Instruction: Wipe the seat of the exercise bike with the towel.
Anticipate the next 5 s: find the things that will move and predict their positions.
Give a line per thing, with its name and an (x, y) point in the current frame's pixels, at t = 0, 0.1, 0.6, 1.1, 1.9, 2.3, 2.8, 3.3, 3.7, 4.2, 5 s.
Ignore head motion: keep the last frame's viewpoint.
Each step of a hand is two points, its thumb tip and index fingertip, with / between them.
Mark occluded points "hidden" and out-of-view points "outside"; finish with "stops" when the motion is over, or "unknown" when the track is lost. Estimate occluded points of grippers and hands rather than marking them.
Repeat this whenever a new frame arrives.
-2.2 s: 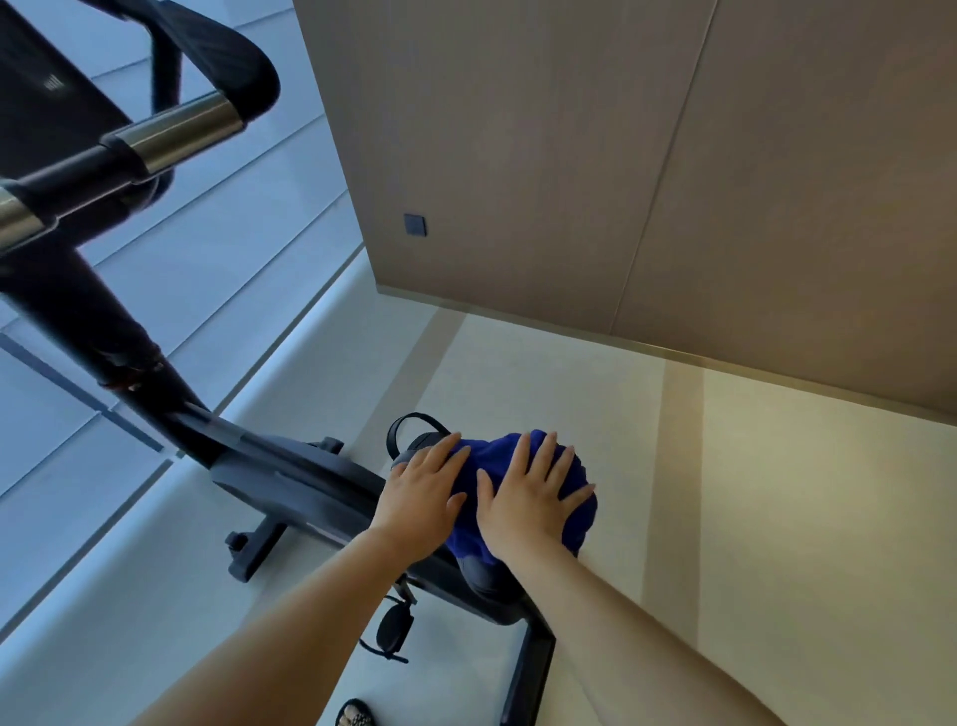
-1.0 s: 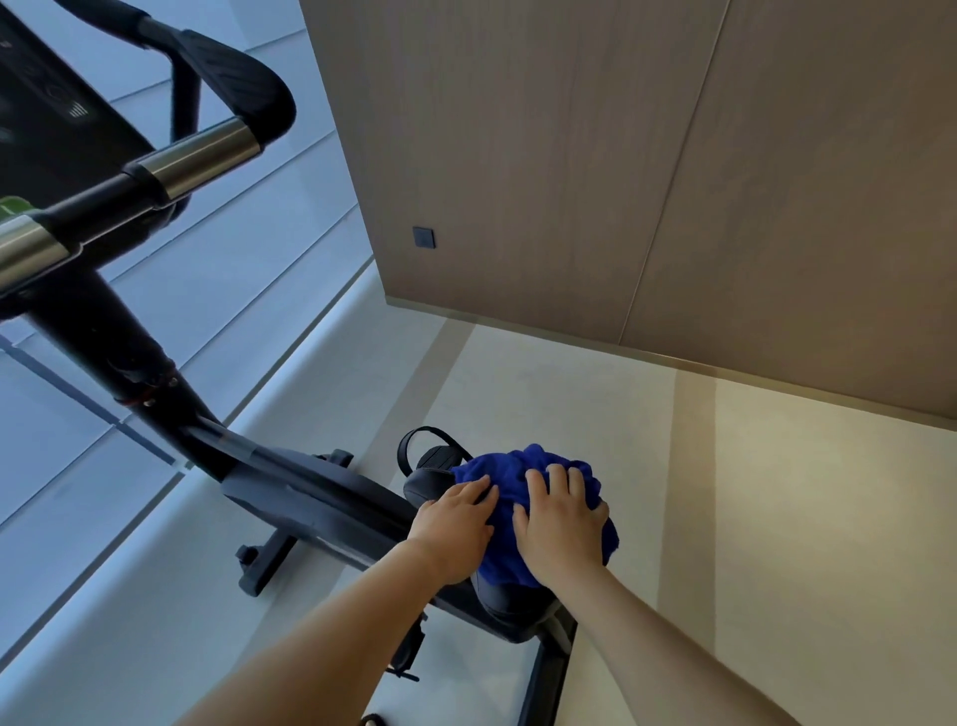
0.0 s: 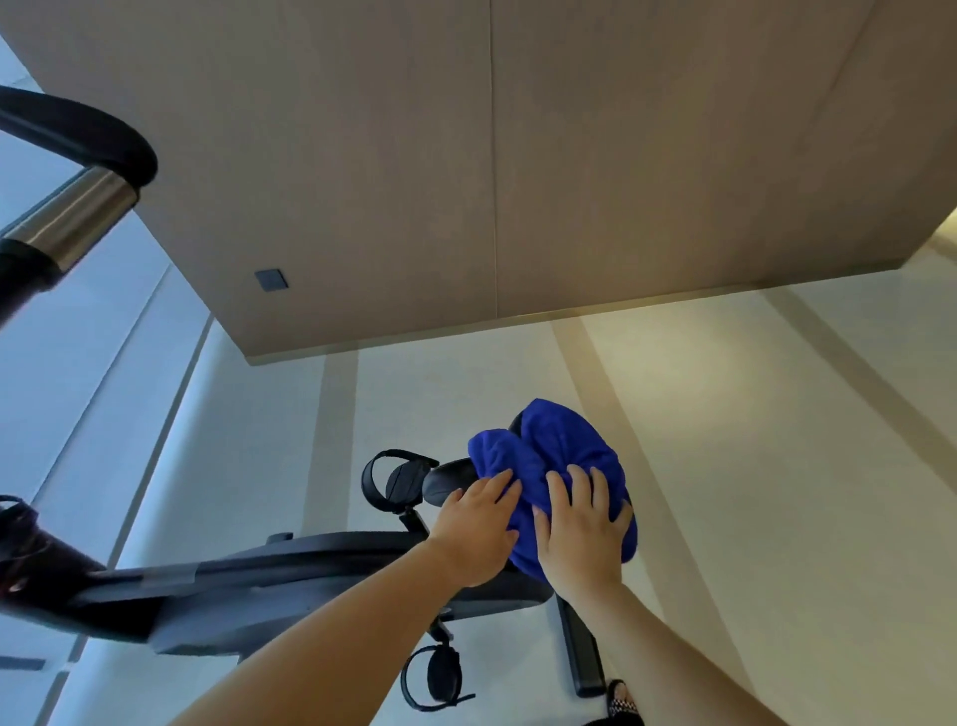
blue towel: (547, 479) (547, 480) (552, 466) (553, 471) (565, 475) (552, 465) (564, 449) (541, 468) (527, 476) (525, 494) (557, 486)
left hand: (518, 524)/(519, 472) (519, 521)/(521, 473) (534, 489)/(530, 442) (545, 471)/(524, 434) (567, 453)/(511, 417) (526, 432)/(490, 424) (536, 462)/(530, 449) (563, 487)/(518, 468) (540, 485)/(491, 469) (489, 470)/(448, 453) (549, 491)/(529, 439)
right hand: (538, 527)/(553, 492) (539, 520)/(555, 487) (542, 485)/(556, 456) (547, 454)/(547, 417) (570, 425)/(561, 400) (538, 404)/(523, 383) (564, 430)/(540, 407) (559, 474)/(515, 466) (536, 471)/(494, 458) (486, 462)/(457, 446) (569, 469)/(554, 452)

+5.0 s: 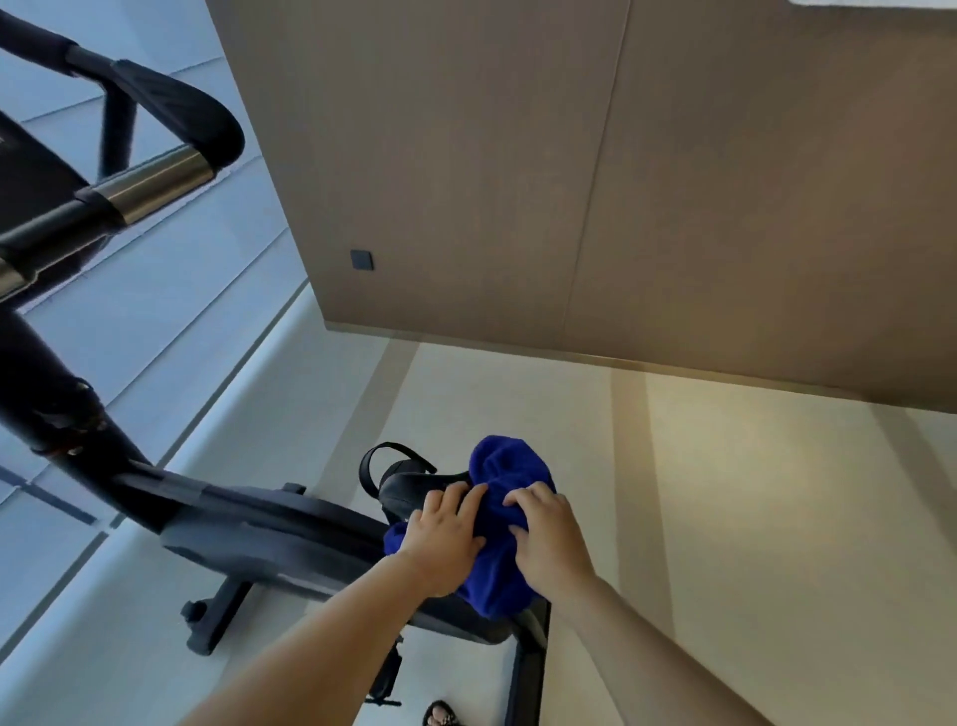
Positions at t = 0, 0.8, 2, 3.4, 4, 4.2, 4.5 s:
blue towel: (493, 531) (509, 533) (488, 505) (448, 515) (480, 533) (468, 540) (460, 550)
left hand: (485, 534)/(485, 477) (454, 518)/(467, 471) (419, 469)/(433, 443) (454, 486)/(475, 456) (481, 519)/(512, 496) (461, 521)/(497, 507) (472, 518)/(503, 511)
right hand: (511, 520)/(502, 498) (479, 522)/(518, 493) (482, 457)/(503, 444) (476, 505)/(487, 469) (515, 531)/(524, 510) (498, 551)/(503, 533) (493, 563)/(504, 542)

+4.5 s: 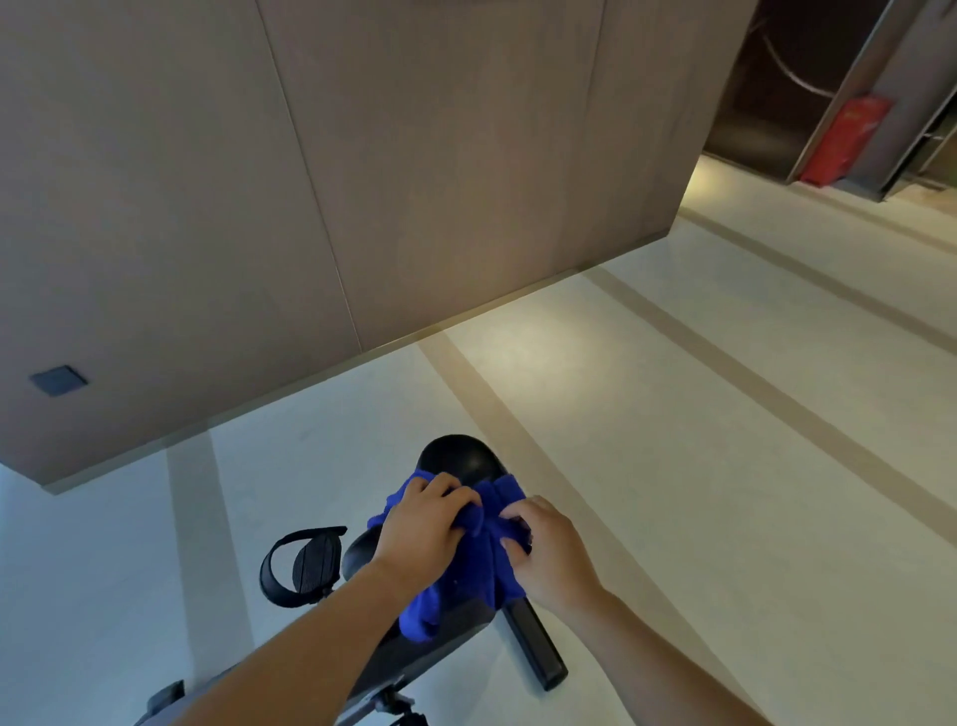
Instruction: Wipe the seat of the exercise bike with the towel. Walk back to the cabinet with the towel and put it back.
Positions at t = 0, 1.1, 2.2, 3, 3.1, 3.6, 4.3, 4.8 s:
blue towel: (470, 551) outside outside outside outside outside outside outside
left hand: (460, 518)/(479, 492) outside outside outside outside outside outside outside
right hand: (502, 537)/(498, 513) outside outside outside outside outside outside outside

